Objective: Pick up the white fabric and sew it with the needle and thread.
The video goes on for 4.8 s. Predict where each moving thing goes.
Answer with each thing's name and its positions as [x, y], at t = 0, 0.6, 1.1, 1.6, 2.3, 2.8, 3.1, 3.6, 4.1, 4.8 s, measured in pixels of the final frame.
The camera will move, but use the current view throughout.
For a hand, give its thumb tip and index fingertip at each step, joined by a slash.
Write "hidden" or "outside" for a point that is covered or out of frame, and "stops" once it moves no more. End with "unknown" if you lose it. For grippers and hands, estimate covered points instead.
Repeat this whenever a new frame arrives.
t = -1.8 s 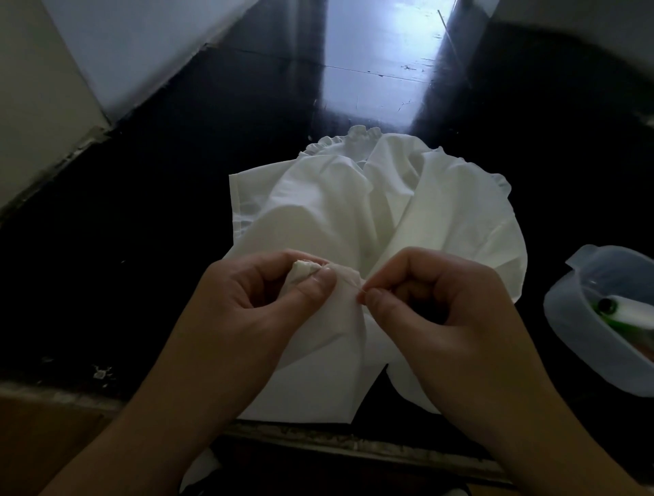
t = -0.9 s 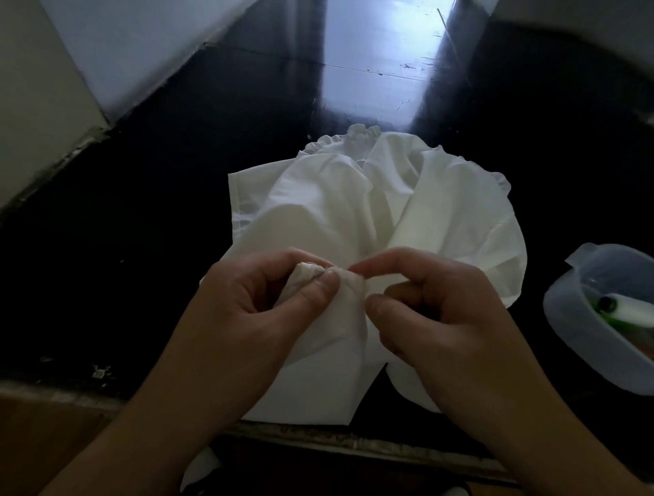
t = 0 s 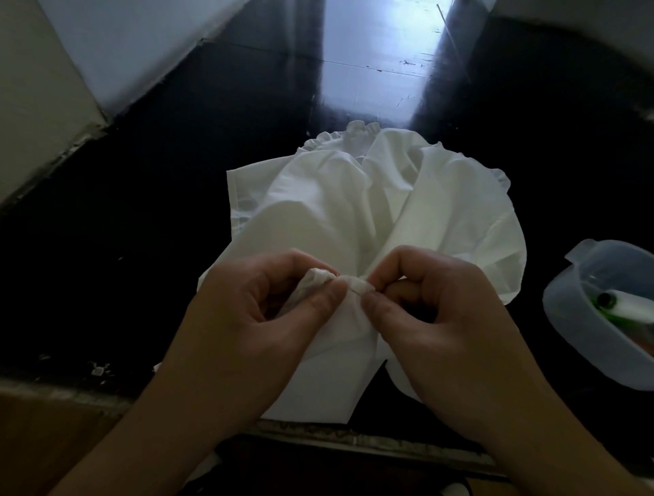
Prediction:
sewing needle with white thread: [356, 292] [359, 289] [361, 291] [357, 292] [336, 269] [316, 254] [344, 273] [495, 196] [415, 277] [430, 234]
left hand: [345, 284]/[350, 294] [338, 272]/[340, 288] [334, 277]/[341, 300] [352, 283]/[348, 304] [326, 270]/[334, 286] [339, 278]/[335, 304] [361, 293]/[345, 314] [334, 285]/[324, 310] [276, 235]/[289, 242] [304, 252]/[316, 263]
right hand: [358, 295]/[366, 313] [373, 297]/[375, 311] [374, 304]/[373, 310] [361, 304]/[362, 312] [368, 295]/[363, 302] [357, 284]/[354, 301] [344, 295]/[342, 290] [466, 217]/[464, 230] [417, 288]/[418, 300] [437, 250]/[435, 264]

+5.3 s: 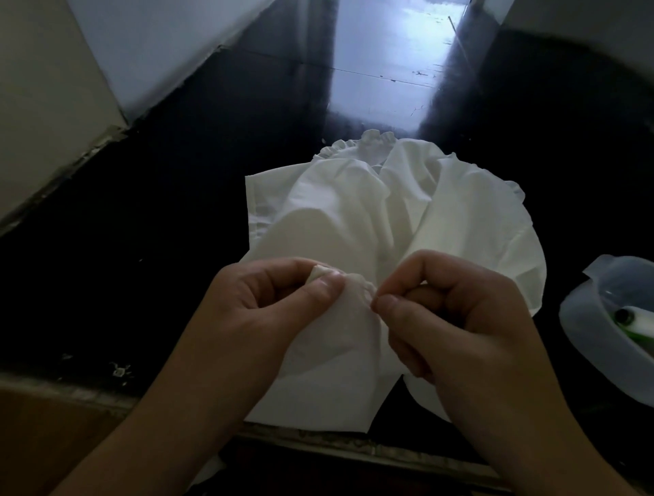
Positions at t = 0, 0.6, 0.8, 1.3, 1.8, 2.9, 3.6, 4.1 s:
left hand: [356, 284]/[354, 282] [348, 281]/[362, 281] [346, 285]/[364, 287] [347, 283]/[356, 292] [358, 292]/[364, 296] [352, 284]/[357, 294] [345, 280]/[352, 299] [356, 292]/[364, 308]
right hand: [383, 305]/[388, 324] [387, 311]/[390, 329] [378, 301]/[380, 297] [381, 305]/[381, 319] [372, 304]/[389, 323] [380, 308]/[375, 320] [377, 316]/[374, 330] [376, 315]/[379, 324]

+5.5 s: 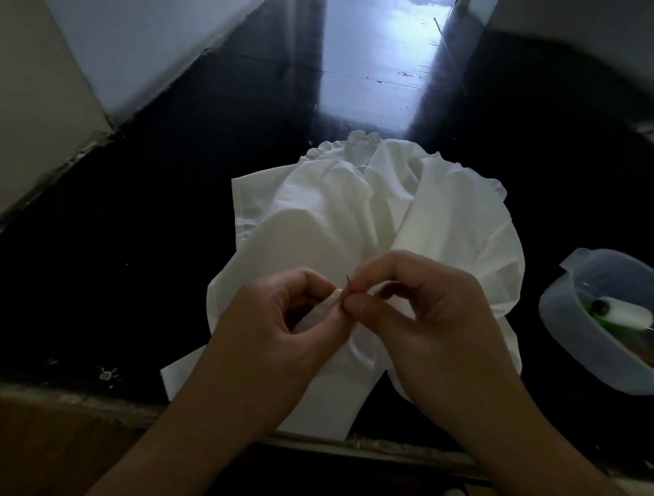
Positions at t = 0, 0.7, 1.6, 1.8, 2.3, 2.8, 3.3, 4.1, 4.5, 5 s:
white fabric garment: [363, 256] [373, 271] [366, 261] [359, 254] [364, 259] stops
sewing needle with white thread: [349, 283] [434, 257] [367, 284] [341, 280] [342, 289] [343, 289] [346, 292] [347, 296] [349, 292] [349, 290]
left hand: [365, 295]/[354, 309] [316, 268]/[319, 287] [321, 273]/[330, 271] [338, 278]/[333, 275] [329, 274]/[338, 276] [341, 268]/[341, 283] [333, 278]/[348, 293] [341, 290]/[347, 300] [330, 275]/[334, 292] [325, 278]/[336, 295]
right hand: [344, 301]/[345, 300] [442, 262]/[443, 275] [382, 284]/[376, 299] [346, 297]/[354, 309] [346, 299]/[361, 313] [348, 301]/[364, 314] [357, 305]/[358, 309] [352, 301]/[366, 315] [347, 309]/[362, 314] [361, 313]/[358, 305]

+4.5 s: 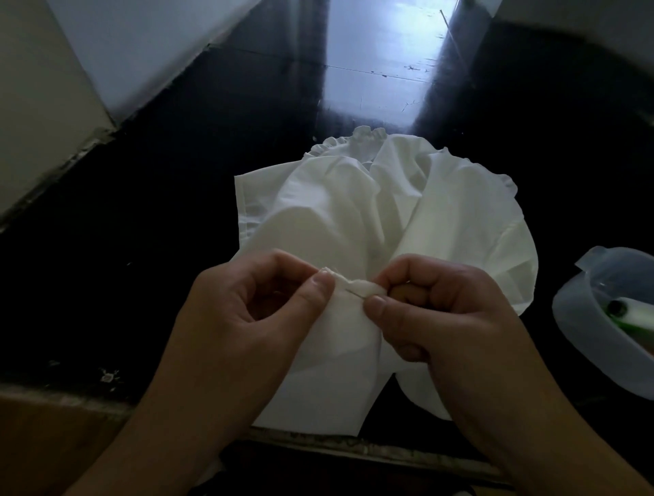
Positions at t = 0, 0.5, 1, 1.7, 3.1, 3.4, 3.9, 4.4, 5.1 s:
left hand: [336, 276]/[340, 294] [331, 280]/[342, 297] [347, 280]/[346, 303] [342, 279]/[343, 306] [340, 275]/[341, 308] [340, 282]/[341, 309] [356, 300]/[362, 312] [342, 292]/[351, 291] [358, 310]/[366, 316]
right hand: [353, 312]/[369, 318] [369, 316]/[365, 308] [362, 314]/[361, 307] [352, 307]/[366, 319] [374, 319]/[367, 322] [375, 318]/[367, 324] [359, 299]/[367, 313] [385, 269]/[356, 299] [365, 289]/[367, 298]

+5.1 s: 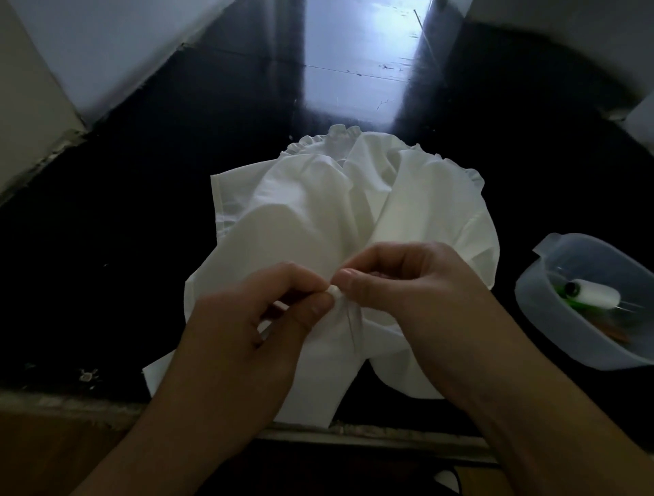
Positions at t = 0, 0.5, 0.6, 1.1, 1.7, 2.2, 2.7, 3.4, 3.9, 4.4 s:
white fabric garment: [341, 256] [343, 265] [343, 266] [337, 268] [337, 266] [335, 267] [338, 270] [344, 264] [340, 268] [340, 268]
sewing needle with white thread: [332, 283] [393, 191] [391, 182] [424, 171] [427, 178] [378, 222] [329, 265] [338, 248] [329, 263] [320, 279]
left hand: [325, 298]/[333, 303] [314, 291]/[322, 299] [316, 298]/[320, 295] [354, 321]/[325, 293] [313, 305]/[318, 313] [297, 287]/[295, 280] [306, 294]/[302, 295] [266, 261]/[246, 315] [262, 273]/[290, 264] [288, 280]/[307, 249]
right hand: [333, 278]/[334, 287] [378, 195]/[367, 215] [380, 185]/[368, 204] [391, 163]/[371, 181] [398, 171]/[379, 181] [322, 264]/[315, 242] [313, 288]/[317, 302] [330, 271]/[331, 285] [361, 248]/[320, 269] [337, 280]/[320, 250]

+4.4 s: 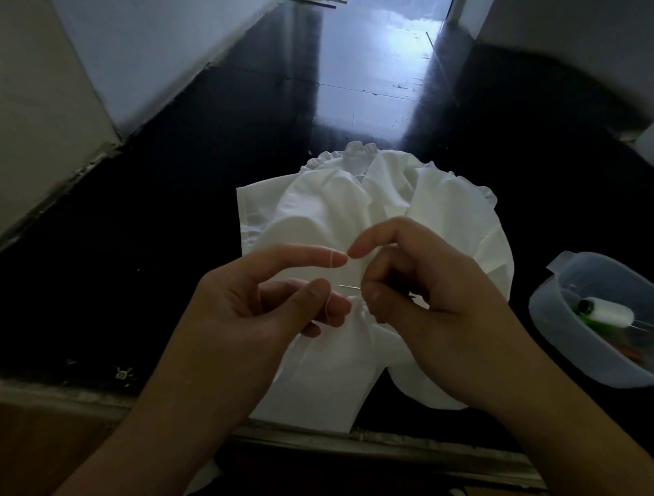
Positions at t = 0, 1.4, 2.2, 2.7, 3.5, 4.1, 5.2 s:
sewing needle with white thread: [350, 287] [358, 263] [451, 211] [442, 236] hidden hidden [353, 295]
left hand: [324, 288]/[340, 260] [331, 299]/[309, 277] [330, 313]/[331, 319] [303, 297]/[309, 302] [341, 278]/[338, 292] [335, 279]/[343, 305] [339, 287]/[338, 317]
right hand: [365, 289]/[352, 261] [367, 274]/[358, 271] [447, 227]/[436, 232] [452, 237]/[444, 246] [455, 219]/[453, 219] [354, 310]/[364, 316] [364, 294]/[355, 308]

